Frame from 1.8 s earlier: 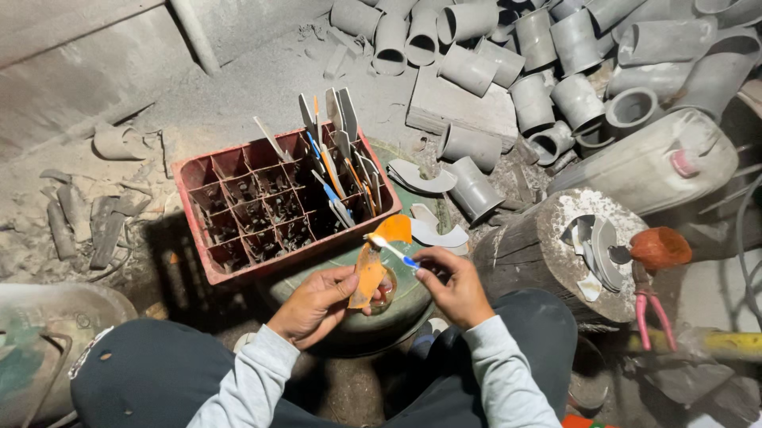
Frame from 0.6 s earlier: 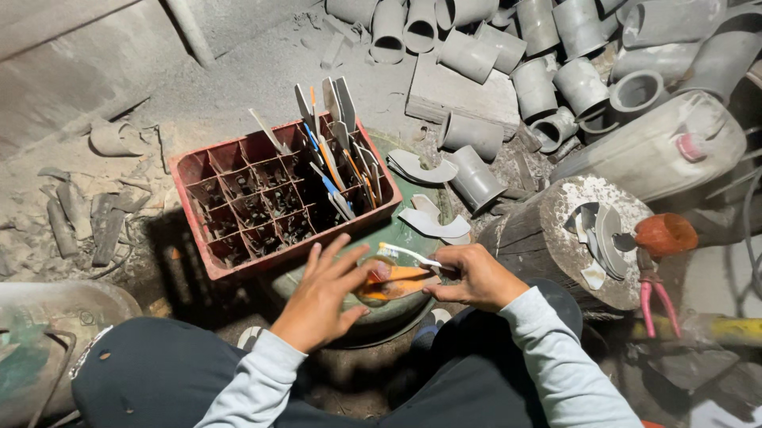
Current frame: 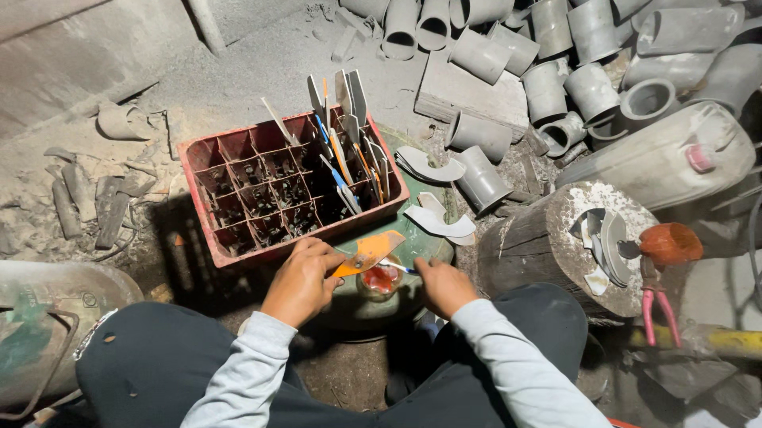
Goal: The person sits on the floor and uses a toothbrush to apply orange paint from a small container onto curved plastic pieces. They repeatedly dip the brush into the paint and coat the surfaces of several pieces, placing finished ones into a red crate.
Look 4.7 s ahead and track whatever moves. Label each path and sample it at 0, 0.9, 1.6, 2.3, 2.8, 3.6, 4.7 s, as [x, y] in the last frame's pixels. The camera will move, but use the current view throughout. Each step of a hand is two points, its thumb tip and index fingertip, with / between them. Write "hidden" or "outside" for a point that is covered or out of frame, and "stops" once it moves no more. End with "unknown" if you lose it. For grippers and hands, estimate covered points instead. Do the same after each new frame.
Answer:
blue and white toothbrush: [402, 269] [424, 294] [430, 252] [409, 261] [446, 245] [435, 246] [398, 272]
right hand: [428, 280]/[420, 264] [444, 307]/[442, 288] [440, 270]/[439, 258] [429, 271]/[425, 258] [457, 259]/[457, 248] [449, 258]/[448, 246] [421, 285]/[413, 267]

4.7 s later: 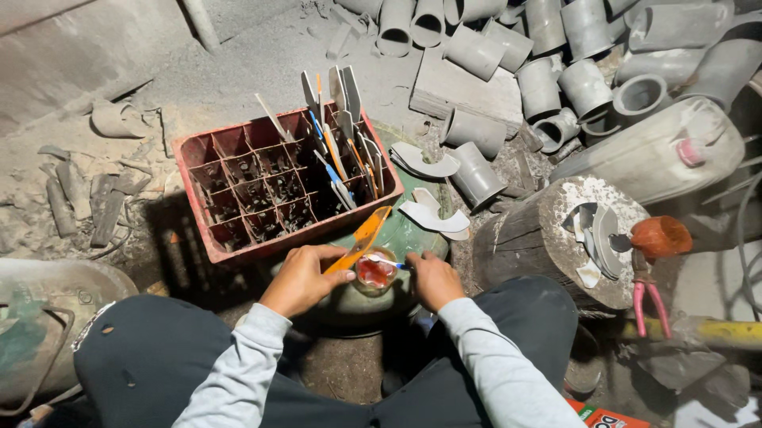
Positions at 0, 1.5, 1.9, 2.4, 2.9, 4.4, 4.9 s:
blue and white toothbrush: [394, 265] [428, 239] [434, 229] [453, 216] [440, 228] [442, 233] [432, 256]
orange curved plastic piece: [361, 241] [371, 241] [378, 248] [383, 251] [373, 242] [383, 255] [371, 243]
left hand: [347, 281]/[344, 253] [352, 248]/[381, 260] [359, 256]/[384, 260] [363, 264]/[388, 265] [351, 249]/[380, 257] [365, 266]/[391, 269] [350, 249]/[379, 256]
right hand: [417, 278]/[409, 259] [446, 248]/[441, 239] [442, 247]/[438, 234] [461, 234]/[459, 222] [454, 250]/[449, 239] [453, 243]/[451, 233] [448, 264]/[445, 254]

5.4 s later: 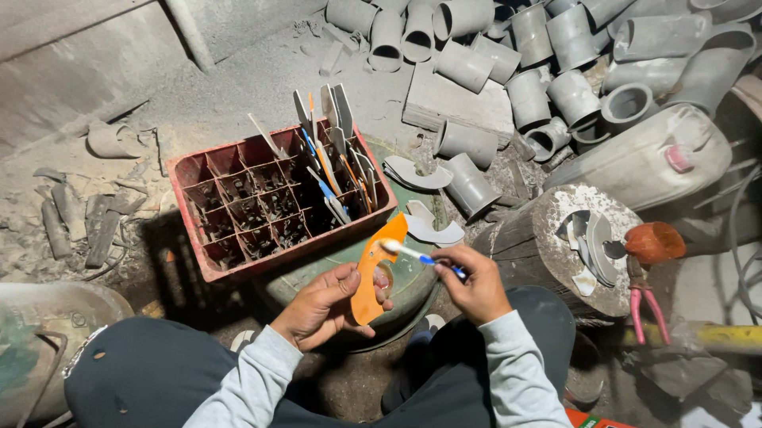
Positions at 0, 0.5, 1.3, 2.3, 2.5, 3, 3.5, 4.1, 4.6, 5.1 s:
blue and white toothbrush: [421, 257] [427, 252] [398, 273] [434, 269] [431, 239] [389, 283] [412, 291] [426, 271] [408, 262] [397, 267]
orange curved plastic piece: [370, 264] [375, 265] [362, 250] [394, 302] [356, 257] [354, 255] [354, 249] [354, 255] [358, 259] [364, 266]
left hand: [354, 273]/[380, 275] [358, 277]/[382, 280] [365, 284]/[375, 265] [358, 324]/[381, 289] [322, 289]/[331, 258] [325, 284]/[330, 253] [326, 282]/[331, 249] [326, 289]/[329, 256] [328, 291]/[333, 265] [332, 292]/[340, 268]
right hand: [437, 269]/[433, 257] [439, 265]/[435, 253] [381, 306]/[388, 268] [448, 315]/[423, 257] [441, 250]/[442, 239] [413, 283]/[401, 272] [437, 305]/[430, 284] [449, 286]/[444, 275] [424, 284]/[416, 267] [429, 275]/[418, 257]

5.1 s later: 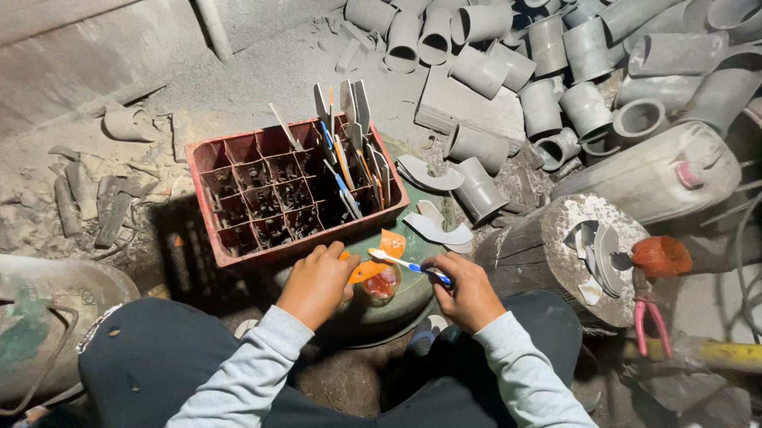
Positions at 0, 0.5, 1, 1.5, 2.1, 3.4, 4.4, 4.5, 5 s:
blue and white toothbrush: [410, 265] [451, 256] [436, 253] [435, 252] [426, 288] [429, 250] [439, 232] stops
orange curved plastic piece: [376, 263] [382, 262] [389, 267] [389, 269] [386, 262] [379, 256] [282, 82] [284, 90] [293, 130]
left hand: [344, 286]/[353, 263] [348, 292]/[360, 262] [353, 290]/[373, 262] [358, 295]/[373, 264] [358, 294]/[367, 261] [350, 289]/[358, 256] [309, 116]/[310, 112] [309, 117]/[309, 115] [300, 110]/[302, 100]
right hand: [441, 275]/[432, 257] [472, 266]/[466, 251] [462, 273]/[454, 257] [461, 269]/[454, 251] [453, 298]/[443, 280] [458, 257]/[454, 243] [457, 244]/[453, 234] stops

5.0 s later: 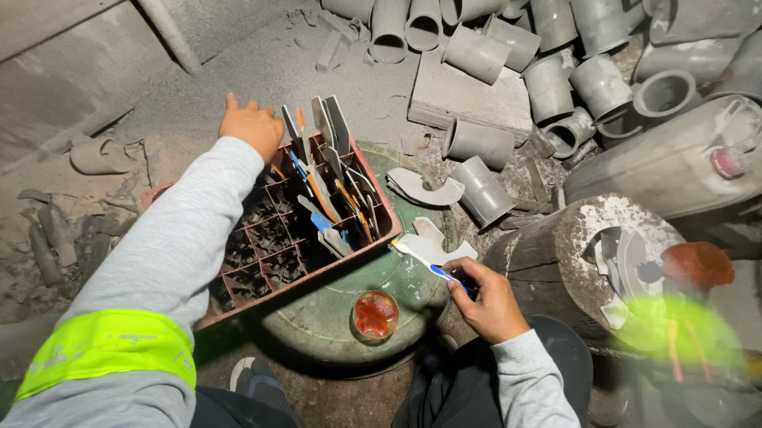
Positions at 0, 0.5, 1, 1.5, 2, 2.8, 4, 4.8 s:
blue and white toothbrush: [432, 267] [479, 237] [501, 235] [489, 234] [453, 268] [391, 316] [403, 318] [437, 319]
white curved plastic piece: [437, 254] [437, 254] [446, 252] [450, 312] [442, 404] [336, 318] [336, 315] [350, 316]
left hand: [270, 141]/[272, 128] [354, 168]/[351, 155] [425, 250]/[429, 241] [422, 342]/[425, 303] [394, 380]/[417, 398] [301, 339]/[325, 318] [306, 329]/[325, 316] [319, 317]/[339, 312]
right hand: [452, 285]/[449, 270] [487, 263]/[488, 252] [506, 261]/[508, 247] [488, 260]/[493, 249] [454, 297]/[449, 285] [410, 332]/[411, 314] [421, 332]/[424, 320] [462, 340]/[460, 330]

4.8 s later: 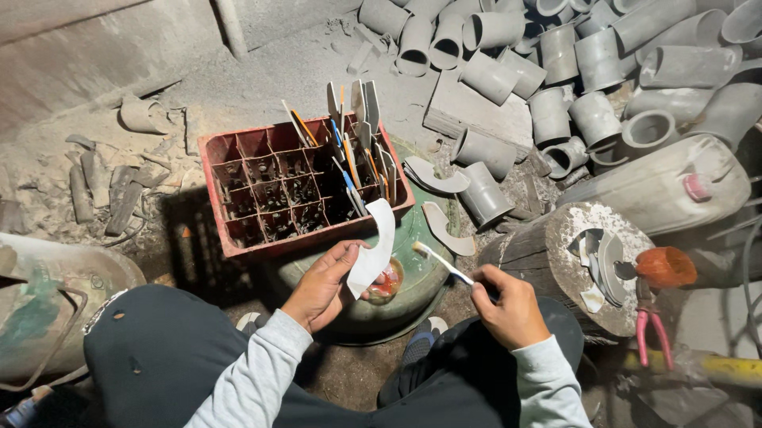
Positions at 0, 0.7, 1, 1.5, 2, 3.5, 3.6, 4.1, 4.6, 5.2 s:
blue and white toothbrush: [452, 270] [464, 240] [464, 250] [469, 249] [465, 251] [433, 286] [444, 280] [458, 260] [452, 256] [453, 229]
white curved plastic piece: [380, 250] [404, 282] [404, 281] [410, 287] [410, 288] [401, 270] [405, 275] [392, 245] [383, 299] [378, 264]
left hand: [353, 247]/[369, 247] [371, 267]/[393, 273] [370, 268]/[392, 273] [373, 276]/[395, 281] [372, 277]/[393, 281] [364, 263]/[389, 266] [367, 271]/[390, 273] [382, 281]/[403, 272] [359, 298]/[404, 277] [360, 275]/[382, 284]
right hand: [474, 288]/[472, 282] [490, 253]/[482, 238] [489, 266]/[479, 251] [498, 267]/[483, 251] [494, 269]/[480, 251] [470, 298]/[455, 280] [474, 293]/[459, 275] [434, 293]/[429, 283] [446, 297]/[438, 294] [465, 251]/[457, 237]

